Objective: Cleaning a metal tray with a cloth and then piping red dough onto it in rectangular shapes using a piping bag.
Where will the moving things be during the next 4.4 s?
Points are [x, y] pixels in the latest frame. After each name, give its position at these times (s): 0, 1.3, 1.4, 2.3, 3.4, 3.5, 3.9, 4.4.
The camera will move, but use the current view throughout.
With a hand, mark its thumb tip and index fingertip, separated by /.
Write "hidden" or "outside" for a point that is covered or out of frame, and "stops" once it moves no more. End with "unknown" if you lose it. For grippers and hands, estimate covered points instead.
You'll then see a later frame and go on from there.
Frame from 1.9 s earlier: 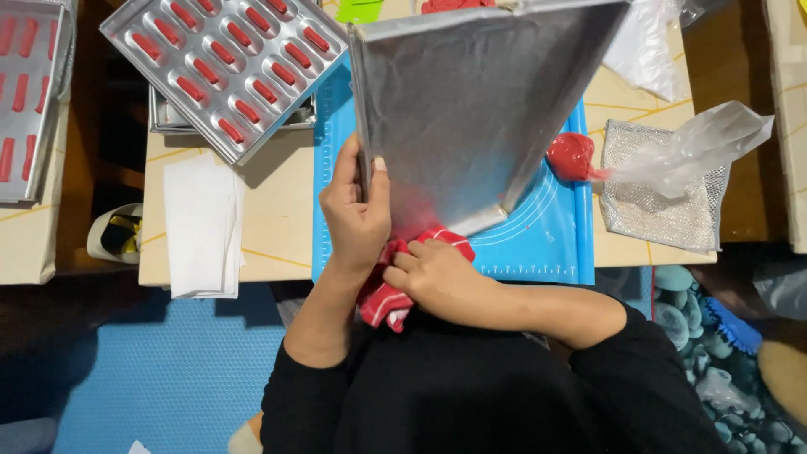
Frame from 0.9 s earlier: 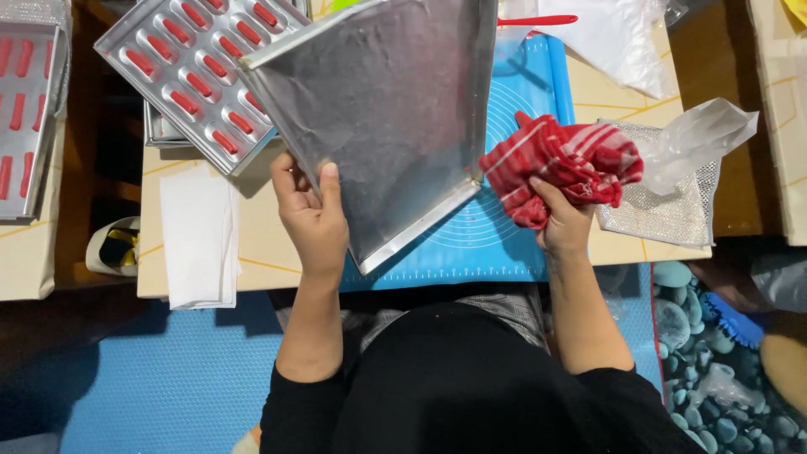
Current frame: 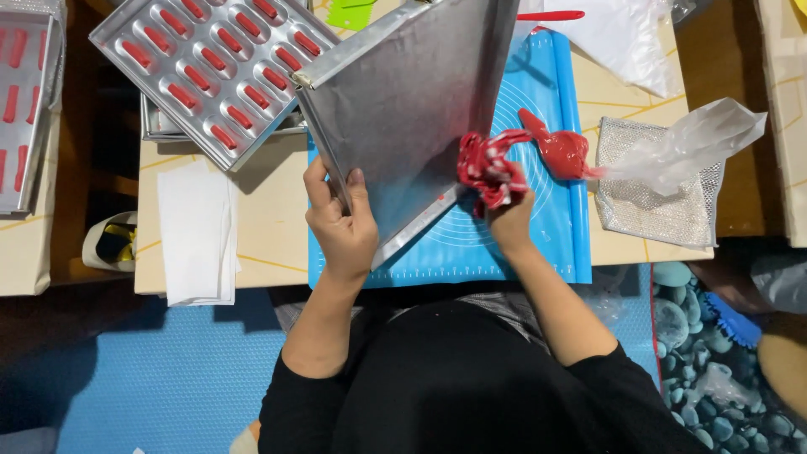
flat metal tray: [406, 113] [424, 101] [434, 102] [429, 91] [446, 102] [446, 104] [431, 104] [432, 98]
red striped cloth: [492, 169] [428, 232] [414, 235] [500, 161] [449, 200] [465, 192] [534, 153] [509, 159]
left hand: [349, 179]/[341, 158] [362, 155]/[352, 132] [364, 154]/[355, 130] [362, 144]/[358, 121] [362, 178]/[360, 170] [355, 180]/[353, 172] [361, 182]/[357, 175] [369, 172]/[360, 164]
right hand: [480, 177]/[494, 167] [428, 243]/[431, 219] [413, 242]/[412, 224] [489, 170]/[502, 152] [444, 196]/[450, 193] [452, 197]/[470, 186] [491, 169]/[503, 156] [489, 157]/[507, 151]

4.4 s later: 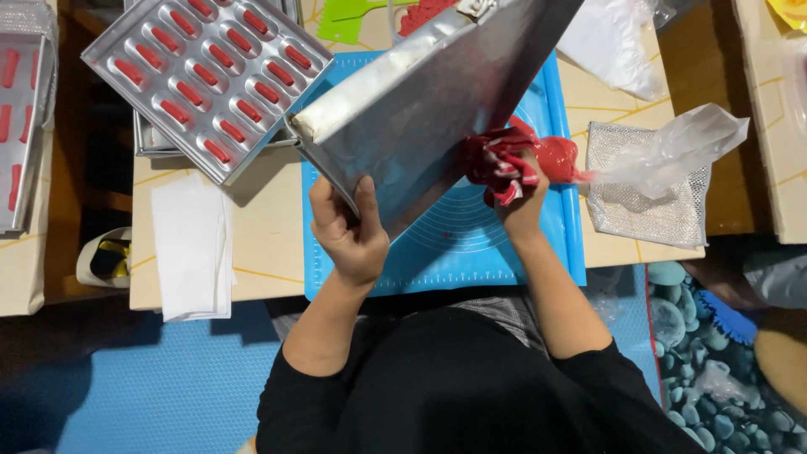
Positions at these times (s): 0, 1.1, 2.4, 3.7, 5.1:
flat metal tray: [422, 107] [380, 104] [390, 130] [227, 127] [264, 136]
red striped cloth: [502, 164] [454, 185] [467, 69] [470, 197] [496, 176]
left hand: [362, 182]/[353, 174] [320, 181]/[304, 171] [342, 173]/[327, 152] [198, 193]/[131, 191] [234, 190]/[176, 181]
right hand: [482, 163]/[499, 156] [453, 186]/[459, 179] [444, 108]/[474, 63] [494, 205]/[476, 192] [524, 184]/[497, 170]

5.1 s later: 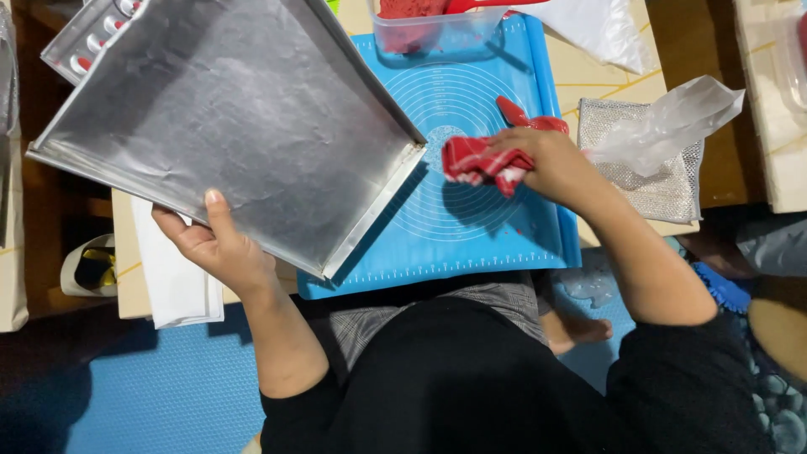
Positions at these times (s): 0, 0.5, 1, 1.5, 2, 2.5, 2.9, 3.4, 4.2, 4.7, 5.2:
flat metal tray: [240, 132] [333, 131] [390, 162] [417, 184] [418, 193] [419, 192] [420, 193] [421, 189] [434, 174] [425, 166] [425, 166]
red striped cloth: [484, 161] [528, 232] outside [661, 145] [670, 165] stops
piping bag of red dough: [555, 130] [555, 130] [555, 130] [555, 130] [555, 130] [552, 146] [571, 135] [581, 129] [562, 153] [554, 157] [563, 160]
left hand: [212, 191]/[149, 186] [279, 170]/[245, 154] [330, 191]/[321, 181] [363, 201]/[350, 189] [366, 230]/[342, 204] [363, 235]/[322, 213] [367, 237]/[324, 214] [464, 251]/[466, 244] [458, 264]/[463, 259] [330, 226]/[322, 219] [302, 218]/[306, 218]
right hand: [513, 168]/[485, 155] [569, 247]/[521, 236] [780, 182]/outside [652, 187]/[654, 152] [656, 190]/[679, 191] [582, 145]/[575, 170] [612, 125]/[596, 121] [659, 120]/[636, 133] [641, 132]/[623, 146] [622, 136]/[616, 143] [634, 140]/[627, 153]

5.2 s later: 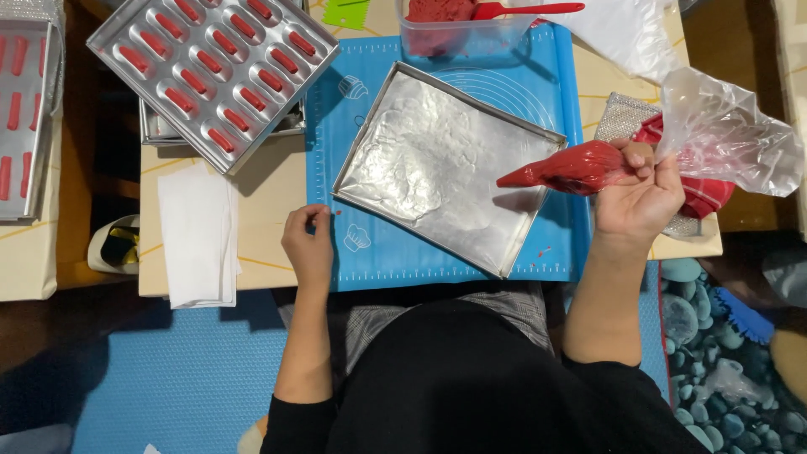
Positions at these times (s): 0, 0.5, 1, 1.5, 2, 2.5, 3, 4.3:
piping bag of red dough: [590, 168] [601, 169] [609, 171] [615, 171] [671, 178] [589, 170] [460, 200] [432, 207]
left hand: [322, 210]/[326, 210] [335, 215]/[337, 210] [301, 217]/[303, 216] [325, 257]/[320, 252] [543, 251]/[541, 252] [556, 247]/[549, 202] [443, 172]/[439, 172] [422, 172]/[421, 179]
right hand: [667, 153]/[659, 165] [679, 154]/[671, 161] [691, 158]/[684, 170] [689, 158]/[685, 155] [766, 175]/[751, 189] [668, 152]/[653, 164] [523, 170]/[497, 203] [499, 167]/[478, 214]

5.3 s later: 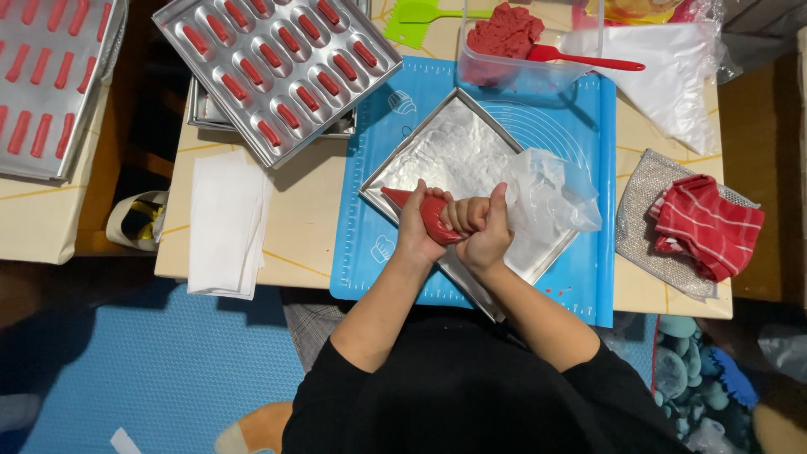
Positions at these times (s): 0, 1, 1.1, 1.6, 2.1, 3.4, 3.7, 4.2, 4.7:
piping bag of red dough: [443, 217] [440, 219] [440, 220] [442, 222] [444, 226] [451, 235] [451, 239] stops
left hand: [424, 179]/[431, 194] [417, 183]/[426, 201] [418, 184]/[427, 203] [420, 188]/[428, 206] [423, 191]/[430, 210] [431, 197]/[435, 221] [432, 199]/[436, 224] [432, 202]/[436, 229] [434, 205]/[437, 231]
right hand: [510, 188]/[484, 231] [506, 192]/[481, 234] [506, 192]/[480, 234] [510, 195]/[484, 236] [514, 199]/[487, 239] [526, 210]/[497, 250] [527, 214]/[498, 254] [530, 219]/[499, 257] [529, 220]/[500, 259]

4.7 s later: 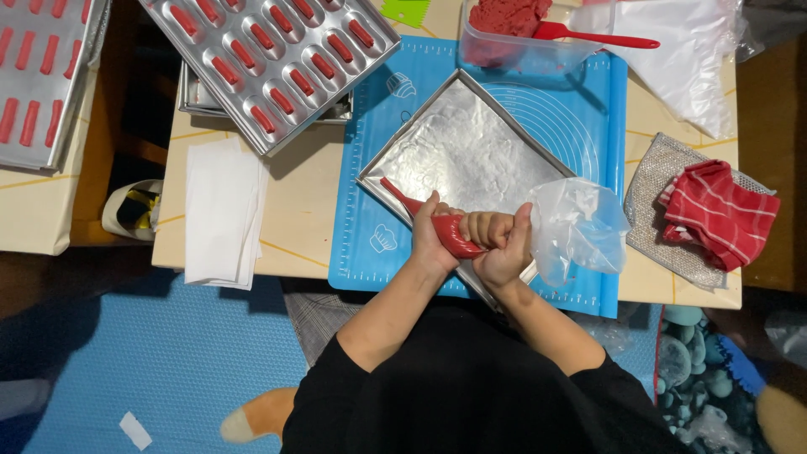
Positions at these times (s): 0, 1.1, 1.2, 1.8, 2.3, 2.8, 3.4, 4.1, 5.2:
piping bag of red dough: [458, 233] [468, 236] [468, 236] [469, 236] [476, 255] [475, 265] [473, 270] [475, 282] [465, 196]
red spatula: [594, 38] [660, 12] [648, 33] [452, 151] [448, 156] [488, 128] [637, 24] [444, 180] [569, 30]
left hand: [436, 193]/[439, 220] [448, 196]/[446, 214] [448, 196]/[444, 214] [452, 201]/[445, 216] [464, 214]/[454, 231] [463, 218]/[453, 241] [460, 222]/[450, 242] [468, 235]/[455, 254] [453, 153]/[447, 161]
right hand: [534, 210]/[503, 250] [721, 12]/[716, 19] [744, 22]/[722, 29] [481, 100]/[483, 114] [477, 102]/[476, 118] [544, 71]/[540, 93] [708, 18]/[698, 20] [453, 162]/[458, 167] [497, 253]/[517, 235]

